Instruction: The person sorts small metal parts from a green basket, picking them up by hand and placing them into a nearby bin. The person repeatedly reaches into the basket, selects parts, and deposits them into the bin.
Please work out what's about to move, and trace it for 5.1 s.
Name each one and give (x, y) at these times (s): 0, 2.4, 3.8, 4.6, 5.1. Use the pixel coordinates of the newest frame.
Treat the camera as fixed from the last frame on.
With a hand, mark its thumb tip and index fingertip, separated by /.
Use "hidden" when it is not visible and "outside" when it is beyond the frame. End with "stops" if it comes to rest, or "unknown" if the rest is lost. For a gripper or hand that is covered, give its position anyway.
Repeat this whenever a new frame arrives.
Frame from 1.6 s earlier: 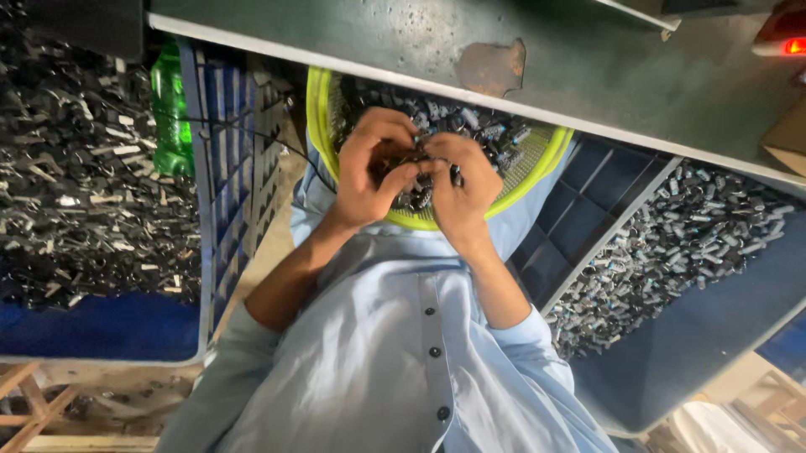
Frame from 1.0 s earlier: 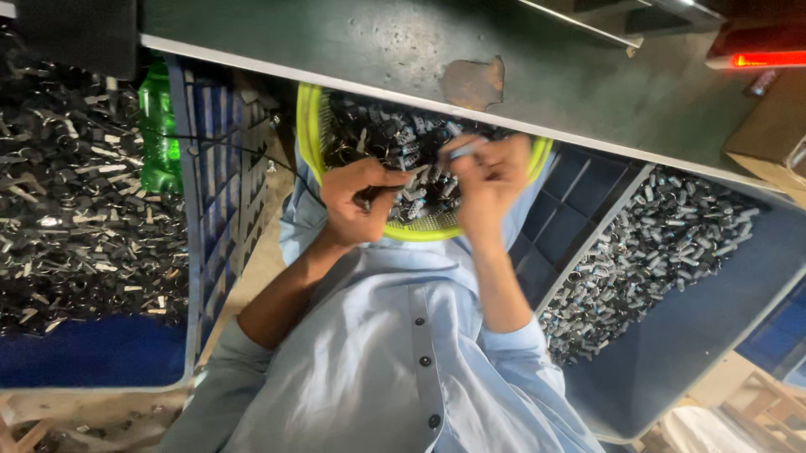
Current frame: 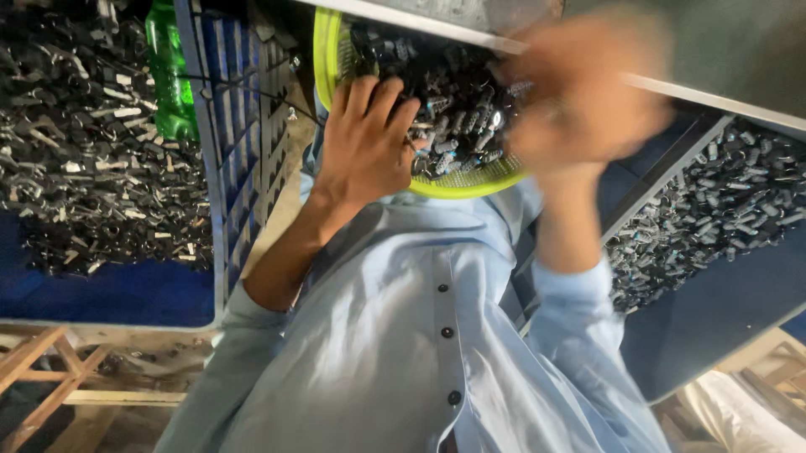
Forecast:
bunch of black-headed keys: hidden (396, 114) (406, 147) (408, 131) (400, 148)
small grey lock cylinder: hidden hidden (429, 110) (552, 152) hidden
left hand: (419, 142)/(414, 103) (423, 128)/(411, 107) (422, 138)/(421, 138) (425, 142)/(425, 118) (415, 142)/(411, 120)

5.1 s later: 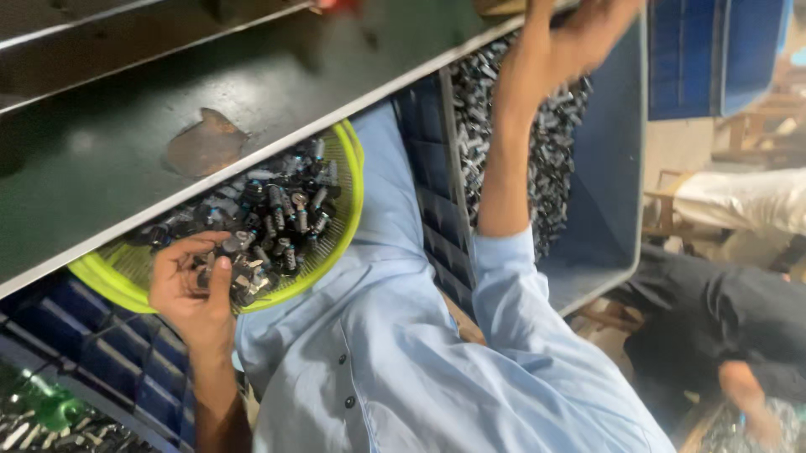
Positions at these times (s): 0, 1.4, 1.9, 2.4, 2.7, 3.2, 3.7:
bunch of black-headed keys: (217, 273) (204, 270) (200, 272) (173, 275) (196, 268) (212, 251) (181, 265)
small grey lock cylinder: hidden hidden hidden hidden (245, 237) (253, 221) (310, 174)
left hand: (228, 257)/(204, 247) (184, 290)/(181, 240) (160, 301)/(170, 259) (170, 293)/(152, 257) (171, 287)/(156, 256) (206, 271)/(181, 267) (171, 290)/(131, 260)

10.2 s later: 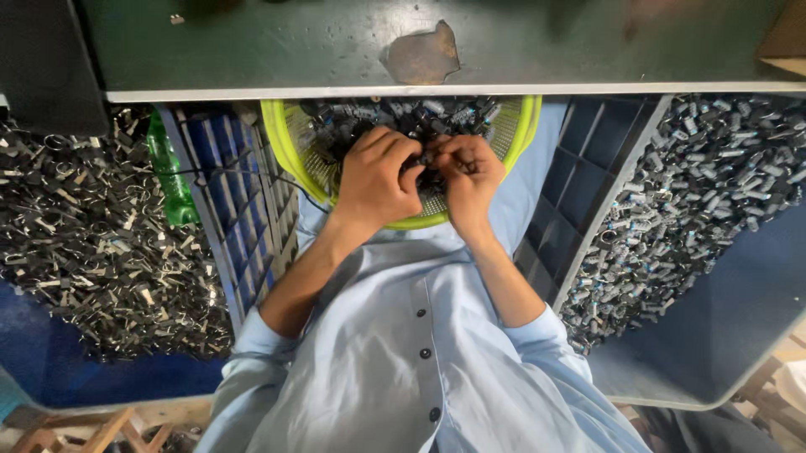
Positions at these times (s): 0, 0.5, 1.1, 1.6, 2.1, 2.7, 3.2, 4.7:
bunch of black-headed keys: hidden hidden hidden (361, 149) (373, 150) (369, 152) (365, 147) (322, 155)
small grey lock cylinder: (428, 157) (428, 164) (421, 169) (479, 105) hidden hidden hidden hidden
left hand: (415, 168)/(415, 154) (416, 168)/(413, 159) (407, 177)/(407, 167) (371, 141)/(371, 134) (364, 147)/(363, 138) (385, 161)/(379, 140) (368, 142)/(379, 135) (325, 135)/(311, 114)
right hand: (444, 157)/(450, 148) (441, 152)/(449, 146) (425, 171)/(451, 169) (472, 116)/(511, 95) unknown

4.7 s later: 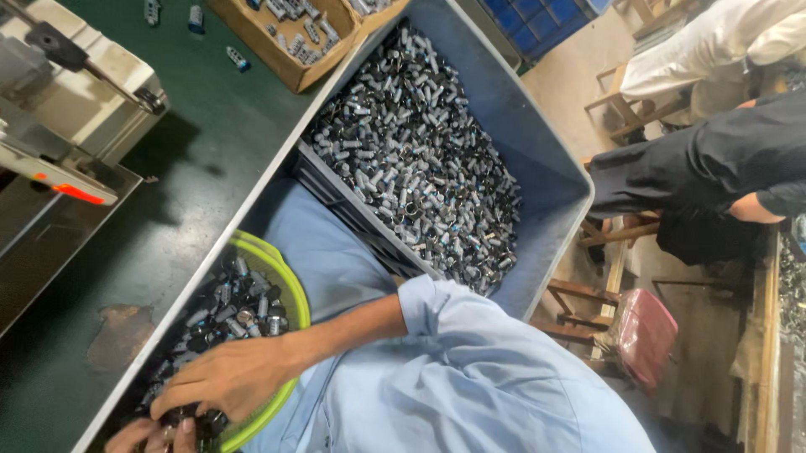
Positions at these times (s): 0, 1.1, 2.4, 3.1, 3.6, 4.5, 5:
bunch of black-headed keys: (189, 428) (206, 404) (185, 428) (188, 413) (193, 443) (207, 421) (196, 418)
small grey lock cylinder: hidden hidden (204, 353) (96, 288) hidden hidden hidden
small grey lock cylinder: hidden hidden hidden hidden hidden (199, 368) (34, 212)
left hand: (173, 415)/(141, 423) (207, 403)/(194, 404) (188, 419)/(158, 414) (216, 399)/(184, 404) (201, 417)/(214, 416) (183, 408)/(165, 413) (205, 400)/(193, 400)
right hand: (205, 421)/(156, 420) (211, 334)/(219, 311) (205, 352)/(195, 325) (96, 283)/(104, 270) unknown

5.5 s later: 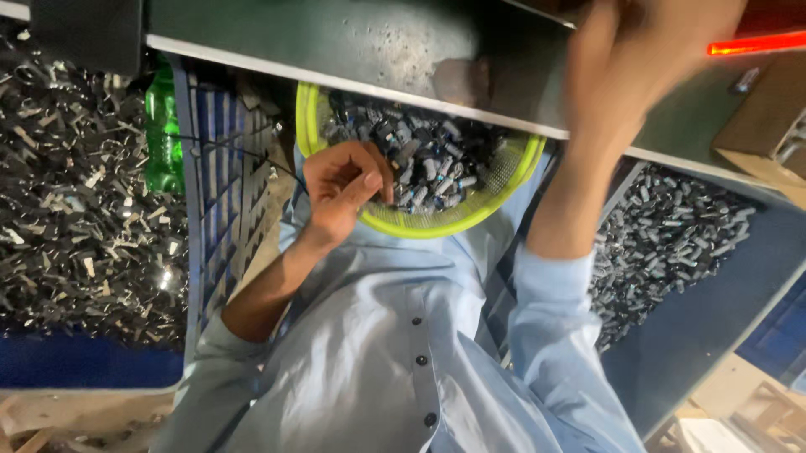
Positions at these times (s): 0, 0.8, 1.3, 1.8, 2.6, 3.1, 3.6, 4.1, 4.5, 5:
bunch of black-headed keys: (353, 180) (386, 178) (358, 189) (347, 189) (378, 180) (357, 182) (352, 191) (392, 184) (129, 236) hidden
small grey lock cylinder: hidden hidden hidden hidden (414, 171) (570, 57) hidden hidden hidden hidden
small grey lock cylinder: hidden hidden hidden hidden hidden hidden hidden (435, 182) (493, 170) hidden
left hand: (373, 180)/(373, 189) (410, 172)/(403, 165) (385, 180)/(389, 197) (374, 185)/(375, 200) (407, 173)/(403, 161) (387, 167)/(380, 188) (374, 182)/(365, 204) (420, 184)/(413, 175) (172, 189)/(163, 186) (407, 187)/(427, 168)
right hand: outside (438, 165)/(468, 162) unknown

